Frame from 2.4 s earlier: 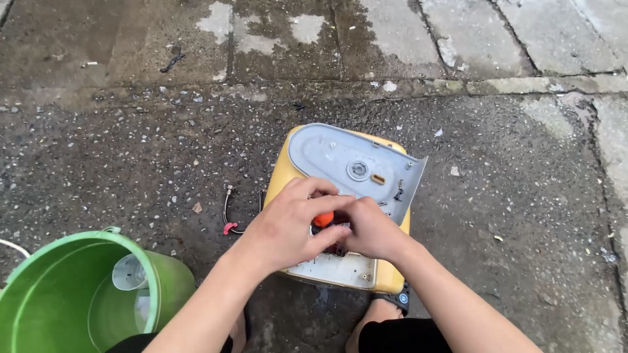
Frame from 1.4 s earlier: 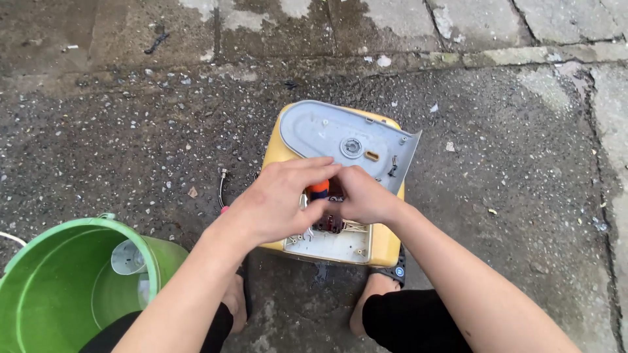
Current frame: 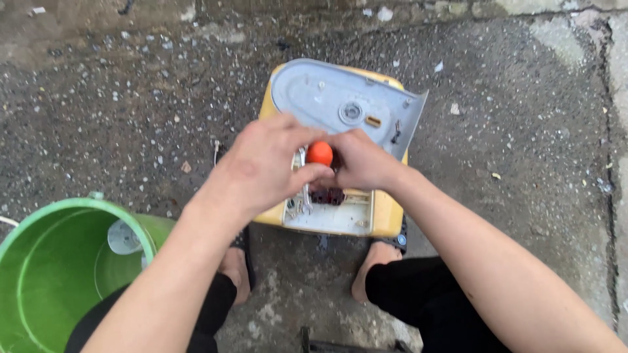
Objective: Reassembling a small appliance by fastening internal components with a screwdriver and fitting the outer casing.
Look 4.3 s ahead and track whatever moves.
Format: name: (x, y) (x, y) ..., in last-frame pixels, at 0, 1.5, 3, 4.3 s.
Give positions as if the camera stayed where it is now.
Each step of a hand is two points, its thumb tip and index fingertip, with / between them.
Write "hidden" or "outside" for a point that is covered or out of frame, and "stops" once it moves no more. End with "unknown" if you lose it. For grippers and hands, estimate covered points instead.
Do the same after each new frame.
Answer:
orange and blue screwdriver: (320, 157) (314, 171) (384, 128) (329, 106)
left hand: (320, 173)/(323, 138) (317, 195)/(324, 159) (383, 140)/(388, 104) (322, 98)/(301, 72)
right hand: (320, 184)/(318, 162) (322, 194)/(316, 174) (392, 146)/(380, 140) (386, 142)/(385, 128)

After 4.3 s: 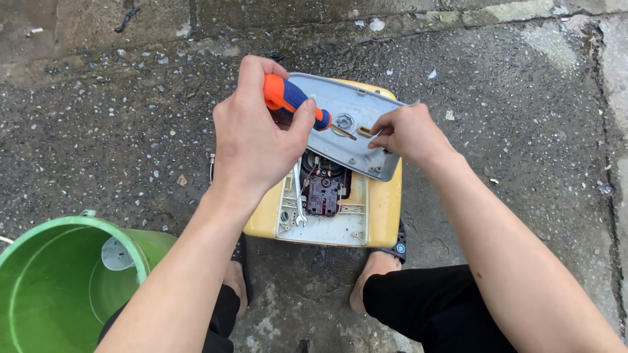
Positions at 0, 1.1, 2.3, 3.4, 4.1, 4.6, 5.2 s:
orange and blue screwdriver: (310, 113) (295, 96) (297, 99) (326, 161) (394, 181) (393, 177) (365, 175)
small metal screw: hidden (363, 102) (377, 98) hidden hidden hidden hidden
left hand: (303, 105)/(281, 80) (280, 98)/(243, 73) (275, 102)/(235, 80) (334, 173)/(317, 127) (368, 194)/(379, 174) (369, 189)/(385, 167) (373, 188)/(369, 160)
right hand: (377, 146)/(375, 132) (375, 100)/(371, 92) (389, 92)/(386, 84) (364, 192)/(344, 183) (356, 193)/(353, 190) (379, 186)/(376, 183) (375, 196)/(372, 191)

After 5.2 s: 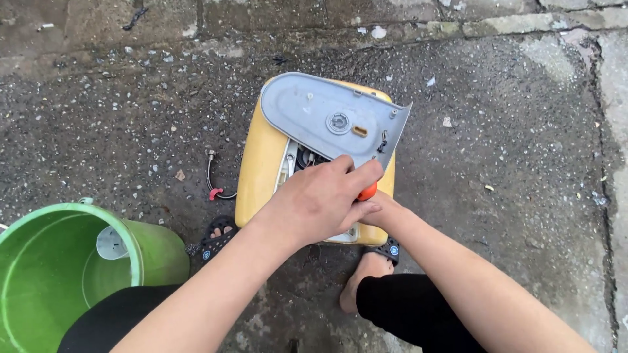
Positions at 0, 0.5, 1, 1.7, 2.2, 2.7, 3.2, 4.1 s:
orange and blue screwdriver: (366, 192) (355, 190) (364, 182) (374, 194) (360, 185) (370, 179) (358, 181) (362, 186)
left hand: (372, 207)/(369, 180) (354, 202)/(371, 178) (358, 187)/(387, 158) (372, 203)/(394, 176) (364, 190)/(385, 174) (361, 185)/(381, 171) (353, 192)/(382, 160) (355, 195)/(383, 166)
right hand: (375, 213)/(372, 208) (374, 218)/(371, 211) (372, 221)/(369, 214) (368, 207)/(364, 194) (367, 216)/(363, 201) (357, 195)/(359, 174) (358, 205)/(352, 175) (363, 203)/(348, 184)

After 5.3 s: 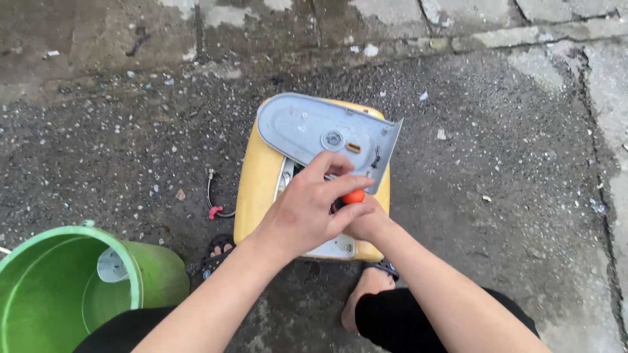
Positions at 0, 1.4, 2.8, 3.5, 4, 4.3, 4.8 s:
orange and blue screwdriver: (352, 197) (335, 176) (342, 190) (342, 197) (351, 199) (351, 210) (354, 209)
left hand: (368, 208)/(369, 185) (347, 198)/(360, 186) (355, 212)/(358, 184) (355, 226)/(363, 186) (358, 223)/(361, 192) (341, 217)/(360, 212) (348, 223)/(359, 213)
right hand: (349, 230)/(339, 214) (328, 202)/(322, 171) (331, 214)/(346, 194) (347, 218)/(352, 205) (358, 219)/(350, 209) (341, 230)/(346, 206) (360, 224)/(361, 213)

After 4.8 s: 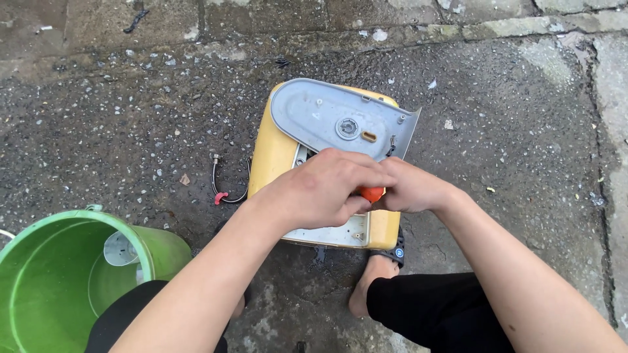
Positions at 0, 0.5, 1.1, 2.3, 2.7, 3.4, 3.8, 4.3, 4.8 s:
orange and blue screwdriver: (371, 193) (368, 187) (374, 187) (263, 146) (332, 174) (311, 144) (297, 142) (293, 147) (299, 151)
left hand: (369, 206)/(381, 196) (368, 193)/(397, 186) (382, 216)/(398, 185) (224, 90)/(209, 39) (364, 185)/(366, 163) (340, 145)/(346, 127) (322, 143)/(330, 127) (319, 150)/(323, 130) (329, 154)/(334, 136)
right hand: (372, 209)/(373, 198) (350, 224)/(363, 196) (360, 208)/(367, 191) (371, 111)/(373, 103) (408, 180)/(394, 170) (342, 197)/(333, 193) (339, 194)/(335, 194) (338, 191)/(332, 188) (326, 192)/(327, 189)

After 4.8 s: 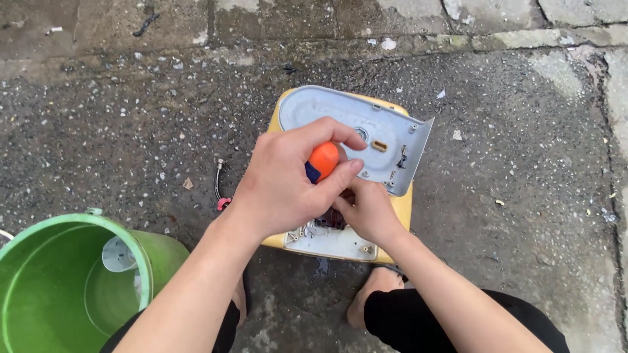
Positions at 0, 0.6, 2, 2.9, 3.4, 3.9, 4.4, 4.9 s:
orange and blue screwdriver: (318, 166) (314, 175) (310, 180) (281, 195) (283, 198) (261, 192) (298, 155) (310, 154)
left hand: (350, 170)/(355, 151) (353, 201)/(363, 179) (318, 193)/(323, 194) (327, 190)/(332, 186) (330, 192)/(330, 178) (313, 175)/(316, 173) (313, 154)/(318, 154) (325, 155)/(329, 153)
right hand: (336, 203)/(337, 200) (378, 203)/(358, 203) (406, 148)/(404, 145) (343, 205)/(337, 194) (342, 202)/(335, 197) (340, 199)/(341, 198) (338, 197)/(341, 203) (344, 202)/(321, 191)

